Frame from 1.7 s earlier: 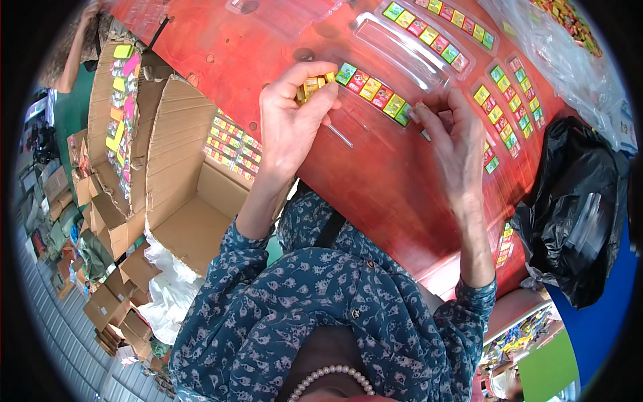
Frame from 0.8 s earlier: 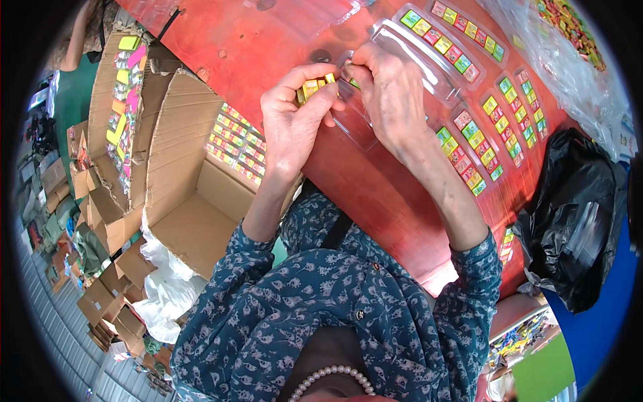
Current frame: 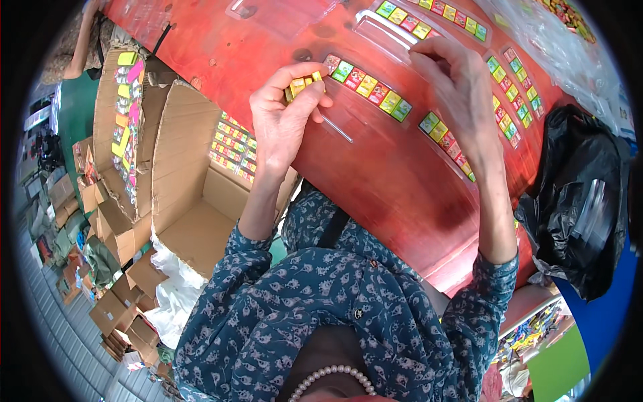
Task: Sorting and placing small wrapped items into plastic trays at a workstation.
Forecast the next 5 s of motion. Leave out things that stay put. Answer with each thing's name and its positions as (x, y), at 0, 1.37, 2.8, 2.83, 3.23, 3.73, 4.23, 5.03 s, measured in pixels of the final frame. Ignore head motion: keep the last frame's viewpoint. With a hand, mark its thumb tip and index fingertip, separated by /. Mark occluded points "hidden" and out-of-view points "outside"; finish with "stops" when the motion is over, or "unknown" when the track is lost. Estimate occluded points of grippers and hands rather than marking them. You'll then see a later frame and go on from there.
small bunch of yellow wrapped candies: (302, 85) (366, 18) (361, 23) (366, 20) outside hidden hidden hidden
pink wrapped candy: hidden (411, 59) hidden hidden (423, 69) stops
yellow wrapped candy: hidden (374, 34) hidden hidden (377, 47) (377, 47) (377, 47) hidden
left hand: (318, 82)/(324, 68) (378, 31)/(379, 26) outside/(391, 3) outside outside outside outside unknown
right hand: (421, 59)/(416, 54) (423, 51)/(421, 40) (401, 31)/(398, 16) (402, 29)/(399, 15) (538, 10)/(547, 5) outside outside outside

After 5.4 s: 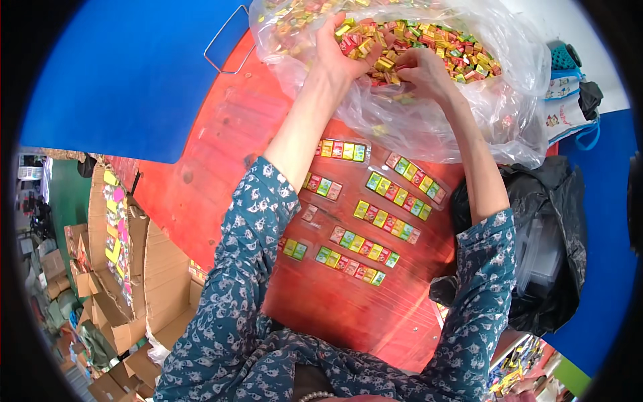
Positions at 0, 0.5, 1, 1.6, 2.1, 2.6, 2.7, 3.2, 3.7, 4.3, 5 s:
bunch of red and yellow wrapped candies: (355, 41) (363, 46) (365, 42) (352, 51) (345, 53) (302, 128) (293, 149) (272, 236) (261, 261) (268, 271) (257, 266)
yellow wrapped candy: hidden hidden hidden hidden hidden hidden hidden hidden hidden (297, 254) (313, 187)
left hand: (338, 15)/(367, 19) (344, 24)/(374, 25) (346, 16)/(370, 19) (326, 27)/(363, 28) (317, 32)/(355, 29) (276, 105)/(318, 93) (264, 127)/(308, 112) (243, 216)/(279, 198) (235, 242)/(261, 239) (245, 256)/(270, 249) (235, 251)/(260, 241)
right hand: (400, 71)/(398, 63) (380, 34)/(378, 24) (422, 39)/(423, 30) (405, 51)/(411, 41) (413, 47)/(411, 44) (401, 60)/(408, 64) (401, 52)/(407, 59) (456, 32)/(449, 26) (276, 208)/(275, 205) (297, 251)/(295, 247) (313, 178)/(314, 173)

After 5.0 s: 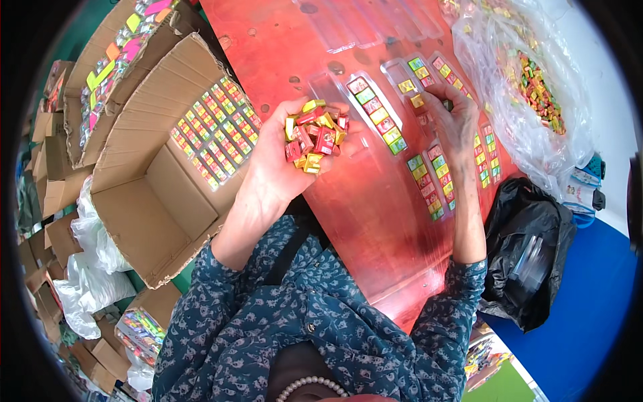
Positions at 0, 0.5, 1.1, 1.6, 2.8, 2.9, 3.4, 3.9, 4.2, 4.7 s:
bunch of red and yellow wrapped candies: (314, 135) (325, 134) (325, 133) (339, 129) (359, 127) (357, 127) (345, 127) stops
yellow wrapped candy: (417, 102) (413, 88) (419, 73) hidden (456, 110) (461, 108) (453, 115) (446, 122) (441, 111) (428, 115)
left hand: (301, 98)/(345, 106) (311, 99)/(354, 107) (311, 95)/(356, 105) (323, 91)/(372, 101) (354, 89)/(393, 105) (352, 88)/(391, 104) (337, 87)/(378, 100) stops
right hand: (428, 94)/(427, 92) (423, 84)/(422, 79) (428, 71)/(423, 69) (400, 97)/(390, 103) (421, 112)/(421, 108) (428, 108)/(427, 105) (434, 106)/(436, 109) (428, 110)/(425, 114) (448, 99)/(434, 99) (431, 109)/(430, 105)

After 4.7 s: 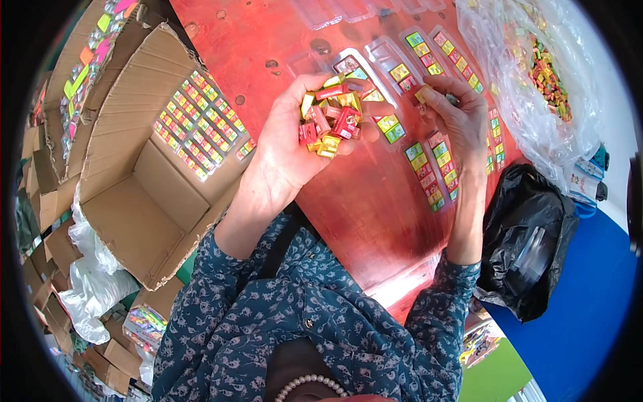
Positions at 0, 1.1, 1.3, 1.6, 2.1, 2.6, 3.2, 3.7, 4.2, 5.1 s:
bunch of red and yellow wrapped candies: (330, 116) (331, 117) (331, 117) (331, 116) (329, 117) (330, 116) (333, 118) (331, 120) (331, 118) (344, 127)
yellow wrapped candy: (400, 72) (400, 72) (400, 72) (400, 72) (399, 66) (402, 61) stops
red wrapped candy: (408, 83) (406, 80) (408, 79) (407, 78) (408, 76) (409, 73) (407, 67) stops
red wrapped candy: hidden hidden hidden hidden hidden hidden hidden hidden (336, 95) (357, 106)
left hand: (316, 73)/(367, 84) (319, 73)/(366, 85) (318, 73)/(366, 85) (319, 73)/(366, 86) (317, 73)/(366, 86) (317, 72)/(366, 84) (320, 73)/(368, 84) (321, 74)/(369, 85) (321, 74)/(366, 85) (342, 82)/(376, 98)
right hand: (425, 89)/(424, 84) (410, 87)/(414, 78) (411, 85)/(418, 77) (410, 85)/(416, 82) (417, 95)/(418, 85) (429, 78)/(431, 75) (426, 73)/(424, 66) (431, 61)/(421, 49) (430, 95)/(432, 86) (368, 111)/(375, 97)

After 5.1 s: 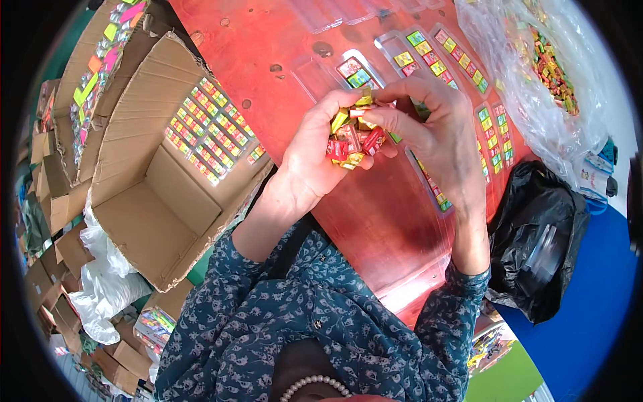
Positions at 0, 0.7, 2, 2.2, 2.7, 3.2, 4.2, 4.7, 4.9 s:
bunch of red and yellow wrapped candies: (354, 131) (353, 126) (349, 122) (347, 120) (337, 120) (336, 119) (339, 117) (338, 121) (333, 118)
red wrapped candy: (364, 110) (434, 99) stops
green wrapped candy: (421, 111) hidden (451, 78) (443, 79) (408, 36) (397, 51) (401, 51) stops
left hand: (350, 87)/(384, 101) (348, 85)/(388, 95) (342, 81)/(381, 94) (339, 80)/(379, 92) (332, 78)/(374, 87) (327, 78)/(371, 86) (330, 74)/(376, 86) (335, 75)/(376, 90) (322, 71)/(368, 83)
right hand: (376, 115)/(382, 100) (446, 99)/(448, 97) (457, 78)/(437, 55) (449, 70)/(434, 52) (411, 42)/(407, 33) (406, 46)/(390, 37) (389, 63)/(382, 57) (413, 37)/(408, 36) (426, 33)/(423, 34)

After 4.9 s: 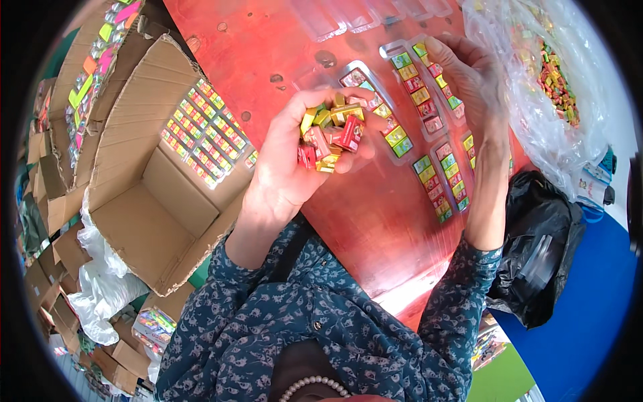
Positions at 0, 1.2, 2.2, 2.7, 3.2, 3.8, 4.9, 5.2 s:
bunch of red and yellow wrapped candies: (331, 133) (313, 135) (284, 128) (282, 128) (276, 133) (283, 129) (299, 144) (299, 137)
yellow wrapped candy: hidden hidden (344, 95) (344, 95) (340, 92) (341, 122) hidden hidden
red wrapped candy: hidden hidden (296, 117) (294, 115) (287, 118) (293, 114) (315, 129) (348, 114)
left hand: (320, 84)/(367, 96) (312, 84)/(339, 92) (264, 89)/(313, 83) (264, 90)/(308, 84) (259, 96)/(300, 90) (263, 92)/(306, 86) (284, 100)/(323, 103) (281, 98)/(323, 101)
right hand: (429, 43)/(426, 42) (353, 133)/(343, 113) (405, 51)/(397, 44) (405, 55)/(403, 48) (362, 99)/(349, 79) (353, 116)/(348, 109) (330, 134)/(320, 117) (362, 117)/(356, 108)

